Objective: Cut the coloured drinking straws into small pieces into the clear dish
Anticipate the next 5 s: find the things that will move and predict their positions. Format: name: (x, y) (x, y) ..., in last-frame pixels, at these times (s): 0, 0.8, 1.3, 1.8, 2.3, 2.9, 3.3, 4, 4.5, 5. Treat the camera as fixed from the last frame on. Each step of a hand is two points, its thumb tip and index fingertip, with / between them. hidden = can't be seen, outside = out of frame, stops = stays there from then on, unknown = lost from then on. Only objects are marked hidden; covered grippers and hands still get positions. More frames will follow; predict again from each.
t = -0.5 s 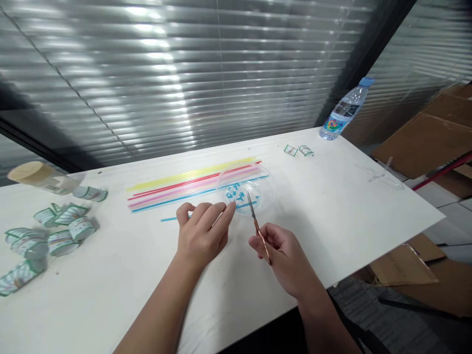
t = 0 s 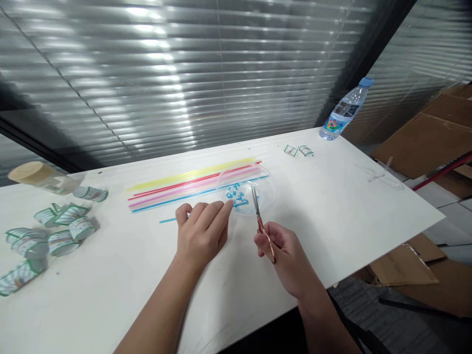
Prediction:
blue drinking straw: (209, 211) (210, 212) (209, 212) (212, 214) (212, 214) (234, 205) (235, 205) (236, 206) (239, 207) (239, 207)
right hand: (251, 234)/(261, 250) (250, 237)/(261, 253) (250, 239)/(260, 252) (245, 242)/(262, 252) (245, 242)/(262, 251) (253, 231)/(265, 248) (254, 233)/(261, 247) (246, 237)/(262, 249) stops

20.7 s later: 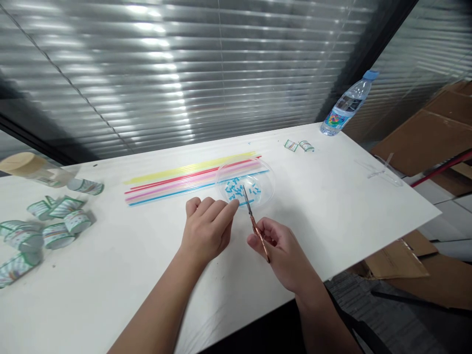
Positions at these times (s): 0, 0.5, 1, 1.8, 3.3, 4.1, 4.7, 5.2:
blue drinking straw: (243, 204) (244, 202) (237, 202) stops
left hand: (227, 210)/(239, 205) (226, 211)/(239, 205) (226, 208)/(233, 201) (224, 211)/(233, 205) (224, 209)/(235, 202) (218, 208)/(226, 203) stops
right hand: (245, 235)/(261, 245) (243, 238)/(261, 245) (246, 230)/(260, 244) (245, 226)/(254, 240) (246, 233)/(256, 248) (250, 227)/(260, 243) stops

